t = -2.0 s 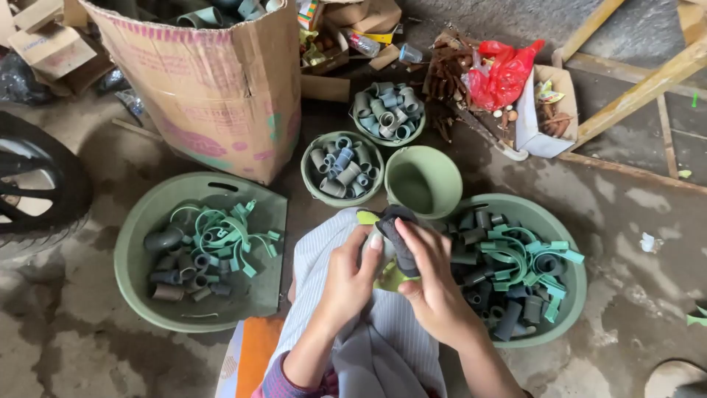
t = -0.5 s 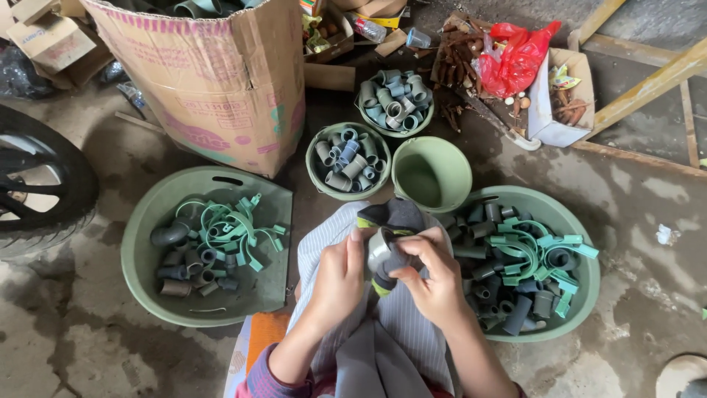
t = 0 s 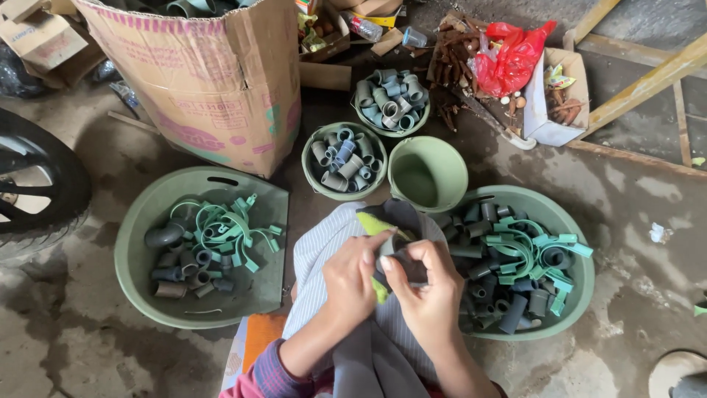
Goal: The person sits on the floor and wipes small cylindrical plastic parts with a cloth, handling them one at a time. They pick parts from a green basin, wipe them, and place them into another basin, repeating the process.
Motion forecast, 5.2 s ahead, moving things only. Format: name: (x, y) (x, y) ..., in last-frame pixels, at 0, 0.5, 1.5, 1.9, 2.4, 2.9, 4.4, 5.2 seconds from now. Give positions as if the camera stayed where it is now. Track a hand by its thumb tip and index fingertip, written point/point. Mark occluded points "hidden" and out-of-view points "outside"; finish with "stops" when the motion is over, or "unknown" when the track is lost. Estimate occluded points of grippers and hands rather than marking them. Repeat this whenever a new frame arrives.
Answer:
green and dark gray cloth: (389, 227) (391, 223) (398, 229) (396, 243) (396, 245) (393, 231) (403, 253) (388, 234)
gray plastic pipe fitting: (391, 250) (371, 245) (388, 243) (391, 243) (396, 244) (383, 250) (379, 234) (368, 262)
left hand: (365, 254)/(389, 232) (366, 243)/(363, 237) (380, 264)/(376, 229) (384, 261)/(389, 259) (390, 272)/(374, 236) (369, 254)/(360, 252) (364, 249)/(362, 217) (315, 238)/(365, 245)
right hand: (390, 260)/(402, 264) (397, 263)/(402, 249) (410, 263)/(440, 254) (424, 246)/(444, 238) (427, 256)/(448, 249) (407, 275)/(430, 270) (440, 245)/(439, 227) (371, 293)/(395, 251)

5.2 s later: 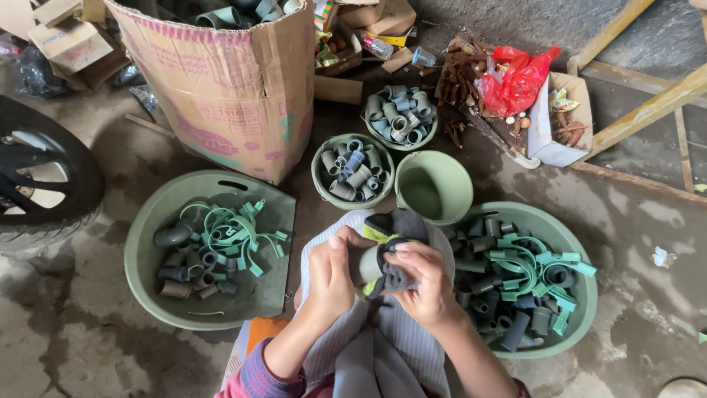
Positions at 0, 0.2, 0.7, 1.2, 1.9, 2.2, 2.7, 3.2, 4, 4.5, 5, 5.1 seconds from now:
green and dark gray cloth: (395, 238) (395, 235) (402, 256) (400, 269) (409, 255) (421, 256) (450, 245) (396, 242) (390, 252) (402, 274) (386, 252) (386, 251)
gray plastic pipe fitting: (376, 263) (377, 267) (395, 253) (404, 245) (415, 225) (412, 228) (394, 235) (369, 226) (381, 228) (378, 249) (376, 223) (375, 220)
left hand: (327, 235)/(373, 247) (338, 239)/(373, 257) (368, 211)/(398, 240) (373, 220)/(401, 230) (407, 241)/(402, 222) (402, 244)/(395, 206) (389, 252)/(357, 209) (347, 210)/(368, 209) (362, 209)/(384, 217) (355, 221)/(396, 200) (354, 205)/(370, 191) (354, 209)/(369, 197)
right hand: (377, 294)/(402, 254) (393, 270)/(411, 251) (411, 265)/(416, 240) (410, 252)/(439, 227) (437, 228)/(479, 196) (425, 238)/(465, 209) (490, 231)/(493, 205) (387, 269)/(368, 257) (400, 287)/(381, 252) (410, 266)/(401, 242) (380, 278)/(364, 255) (390, 277)/(371, 253)

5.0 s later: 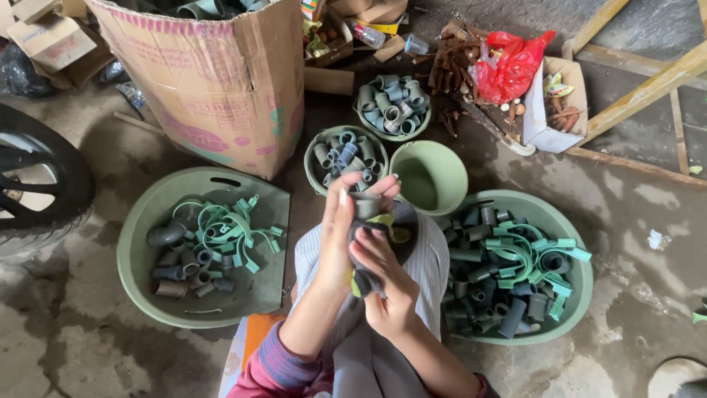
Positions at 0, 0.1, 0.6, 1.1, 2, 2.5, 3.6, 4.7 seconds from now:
green and dark gray cloth: (378, 243) (378, 243) (378, 251) (386, 265) (387, 253) (401, 255) (397, 257) (392, 260)
gray plastic pipe fitting: (367, 214) (366, 211) (361, 223) (367, 215) (374, 215) (378, 225) stops
left hand: (344, 197)/(360, 182) (343, 201)/(359, 188) (333, 209)/(346, 181) (332, 199)/(374, 180) (354, 204)/(385, 193) (350, 205)/(401, 180) (351, 215)/(376, 196) (350, 197)/(378, 189)
right hand: (373, 270)/(356, 247) (383, 269)/(363, 245) (377, 260)/(367, 233) (399, 262)/(382, 241) (389, 243)/(387, 222) (409, 238)/(404, 212) (405, 248)/(396, 220) (402, 253)/(396, 228)

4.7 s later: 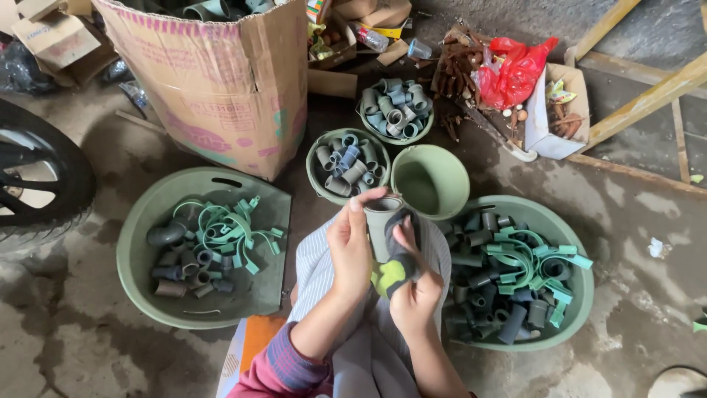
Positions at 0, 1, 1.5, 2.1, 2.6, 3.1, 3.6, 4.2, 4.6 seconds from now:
green and dark gray cloth: (395, 265) (401, 267) (400, 277) (424, 263) (424, 263) (390, 253) (390, 252) (408, 252) (420, 238)
gray plastic pipe fitting: (383, 227) (387, 226) (388, 231) (404, 243) (388, 261) (375, 226) (387, 219) (388, 229) (398, 238)
left hand: (354, 201)/(382, 194) (361, 205)/(373, 184) (362, 215)/(404, 186) (379, 258)/(377, 176) (355, 216)/(402, 200) (345, 221)/(372, 208) (390, 233)/(376, 224) (388, 241)/(397, 199) (405, 256)/(394, 213)
right hand: (405, 258)/(400, 233) (414, 257)/(414, 231) (407, 264)/(412, 239) (434, 243)/(428, 214) (417, 238)/(408, 252) (387, 247)/(405, 204) (385, 246)/(397, 219) (410, 237)/(412, 220) (427, 234)/(427, 219)

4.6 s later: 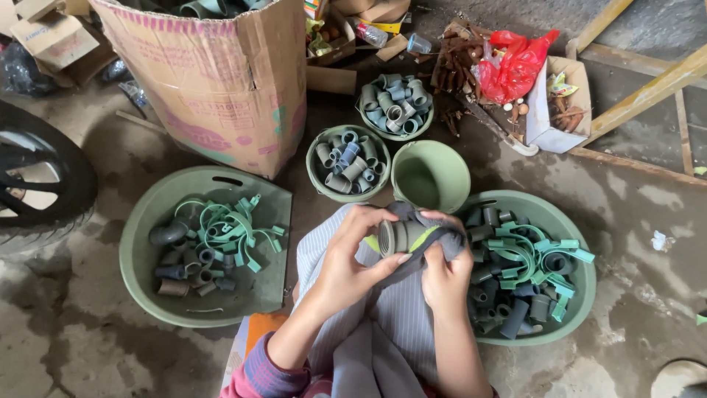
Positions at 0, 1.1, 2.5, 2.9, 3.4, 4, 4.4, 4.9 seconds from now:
green and dark gray cloth: (422, 238) (422, 233) (418, 226) (400, 201) (375, 191) (377, 205) (306, 184) (211, 248)
gray plastic pipe fitting: (400, 238) (399, 254) (347, 217) (339, 148) (364, 161) (353, 166) (357, 172) (362, 179)
left hand: (407, 256)/(395, 213) (410, 267)/(412, 237) (328, 201)/(354, 193) (352, 157)/(337, 145) (368, 186)/(374, 158) (358, 194)/(356, 179) (250, 245)/(247, 243) (208, 266)/(196, 265)
right hand: (429, 233)/(429, 218) (433, 223)/(417, 229) (404, 217)/(400, 209) (413, 164)/(391, 174) (375, 158)/(365, 170) (380, 176)/(369, 185) (291, 172)/(296, 185) (183, 244)/(207, 247)

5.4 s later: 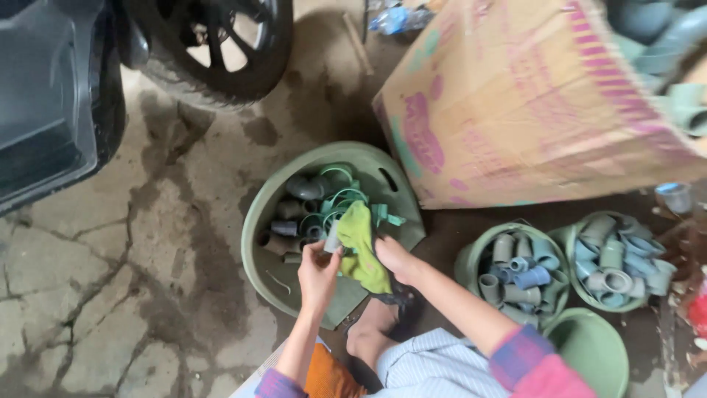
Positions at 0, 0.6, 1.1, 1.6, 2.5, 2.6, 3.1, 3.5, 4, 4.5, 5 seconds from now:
green and dark gray cloth: (361, 245) outside outside outside outside outside outside outside outside outside outside
gray plastic pipe fitting: (334, 237) outside outside outside outside outside outside outside outside outside outside
left hand: (341, 252)/(324, 246) outside outside outside outside outside outside outside outside outside outside
right hand: (351, 221)/(351, 232) outside outside outside outside outside outside outside outside outside outside

